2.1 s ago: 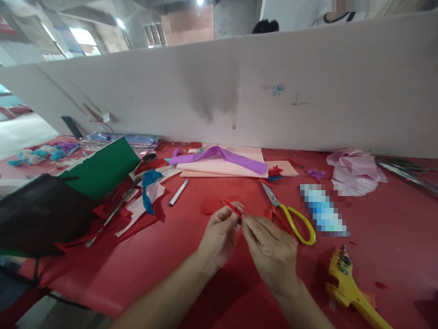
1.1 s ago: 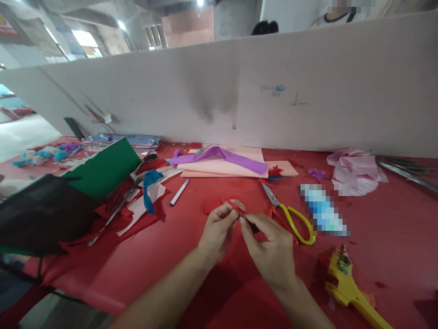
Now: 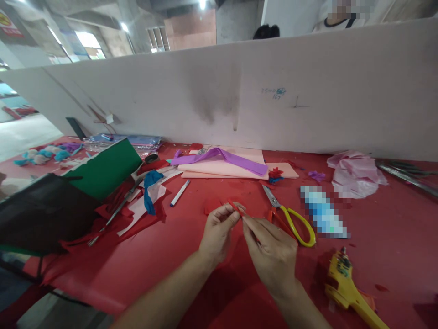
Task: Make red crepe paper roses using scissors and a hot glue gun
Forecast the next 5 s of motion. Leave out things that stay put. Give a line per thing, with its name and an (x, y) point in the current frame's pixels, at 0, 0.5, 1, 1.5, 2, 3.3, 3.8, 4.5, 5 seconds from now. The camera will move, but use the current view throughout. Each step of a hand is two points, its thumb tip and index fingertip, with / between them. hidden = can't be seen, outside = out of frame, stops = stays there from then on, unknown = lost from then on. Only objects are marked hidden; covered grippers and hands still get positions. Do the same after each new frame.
right hand: (248, 224)/(241, 215) (246, 222)/(239, 218) (244, 222)/(239, 218) (243, 221)/(239, 215) stops

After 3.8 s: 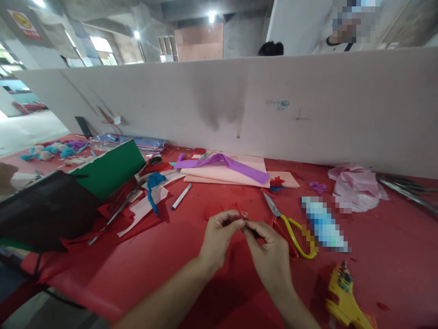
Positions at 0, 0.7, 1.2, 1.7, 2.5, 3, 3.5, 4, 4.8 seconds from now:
right hand: (244, 226)/(238, 220) (243, 227)/(237, 226) (243, 226)/(237, 223) (243, 225)/(238, 223) (240, 227)/(237, 224) (247, 224)/(249, 216) (244, 228)/(245, 218) (245, 223)/(242, 223) (245, 222)/(245, 217)

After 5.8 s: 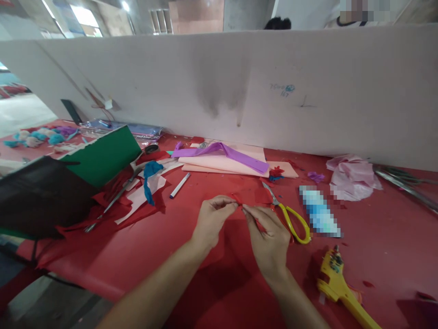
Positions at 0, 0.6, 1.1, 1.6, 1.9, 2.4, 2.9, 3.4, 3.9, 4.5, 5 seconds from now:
left hand: (239, 204)/(239, 205) (239, 205)/(238, 205) (237, 205)/(237, 206) (238, 202)/(238, 204) (235, 203)/(236, 204) (236, 203)/(237, 204) (234, 204)/(233, 206) (236, 202)/(236, 203) (235, 203)/(235, 202) (247, 211)/(247, 206) (246, 212)/(244, 208)

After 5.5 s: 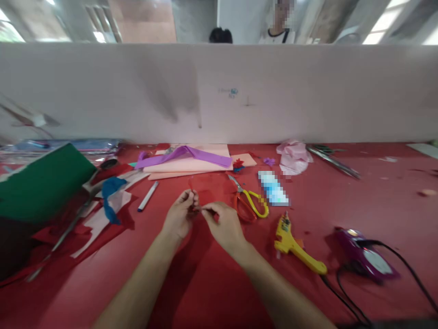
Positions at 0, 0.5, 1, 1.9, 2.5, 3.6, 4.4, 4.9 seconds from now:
yellow and orange hot glue gun: (289, 241) (289, 241) (302, 244) (239, 232) (237, 231) (257, 213) (230, 201) (227, 205)
red crepe paper rosebud on a toothpick: (196, 202) (206, 201) (197, 213) (200, 216) (200, 216) (166, 201) (174, 190) (172, 192)
left hand: (198, 195)/(195, 197) (207, 204)/(206, 201) (203, 216)/(203, 217) (202, 219)/(205, 222) (202, 218)/(205, 221) (169, 201)/(170, 200) (173, 199)/(176, 196) (184, 199)/(183, 198)
right hand: (205, 213)/(199, 213) (307, 265)/(295, 240) (300, 251)/(299, 245) (228, 239)/(231, 244) (227, 238)/(233, 250) (244, 221)/(248, 233) (223, 206)/(227, 221) (219, 211)/(225, 228)

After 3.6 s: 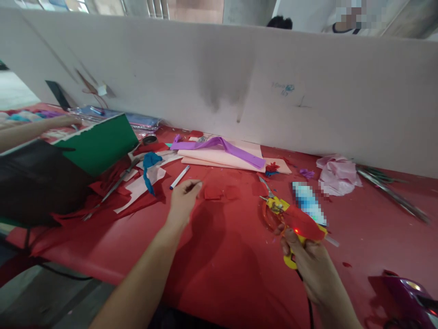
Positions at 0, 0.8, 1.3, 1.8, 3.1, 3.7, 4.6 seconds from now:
yellow and orange hot glue gun: (300, 223) (266, 202) (261, 205) (268, 204) (269, 204) (271, 206) (249, 220)
red crepe paper rosebud on a toothpick: (200, 185) (205, 177) (201, 178) (204, 179) (201, 181) hidden hidden
red crepe paper petal: (214, 193) (214, 193) (215, 194) (215, 195) (214, 198) (223, 206) (222, 212)
left hand: (203, 185)/(203, 185) (203, 185)/(207, 183) (212, 188)/(211, 187) (211, 187)/(211, 186) (210, 193)/(209, 192) (221, 205)/(220, 205) (219, 210)/(221, 209)
right hand: (282, 228)/(280, 241) (257, 206)/(257, 221) (253, 209)/(253, 228) (258, 208)/(255, 225) (259, 209)/(255, 223) (264, 213)/(265, 234) (245, 227)/(260, 246)

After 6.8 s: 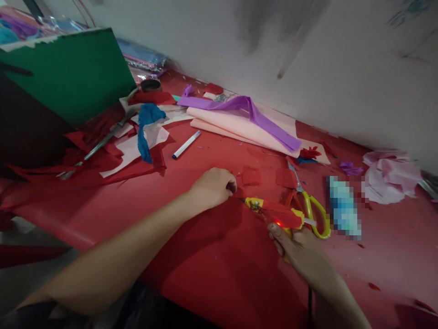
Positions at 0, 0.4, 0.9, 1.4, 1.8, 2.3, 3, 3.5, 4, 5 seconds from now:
yellow and orange hot glue gun: (279, 216) (285, 212) (286, 214) (288, 215) (310, 251) (345, 283) (354, 295) stops
red crepe paper rosebud on a toothpick: hidden hidden hidden hidden hidden hidden hidden hidden (253, 183) (272, 192)
red crepe paper petal: (239, 195) (239, 193) (239, 193) (239, 193) (238, 190) (238, 190) (255, 204) (265, 200) (271, 198) (299, 201)
left hand: (227, 192)/(235, 194) (226, 192)/(235, 194) (227, 192)/(236, 194) (227, 192)/(235, 194) (230, 189)/(236, 191) (232, 186)/(235, 189) (244, 196)/(251, 202) (245, 183)/(253, 187) (256, 179)/(250, 178) (274, 195)/(273, 200)
right hand: (268, 222)/(284, 251) (273, 218)/(286, 246) (273, 220)/(277, 237) (274, 220)/(278, 238) (310, 262)/(300, 253) (376, 322)/(349, 281) (262, 204)/(252, 203) (275, 196)/(264, 199) (267, 196)/(262, 198) (306, 193)/(304, 193)

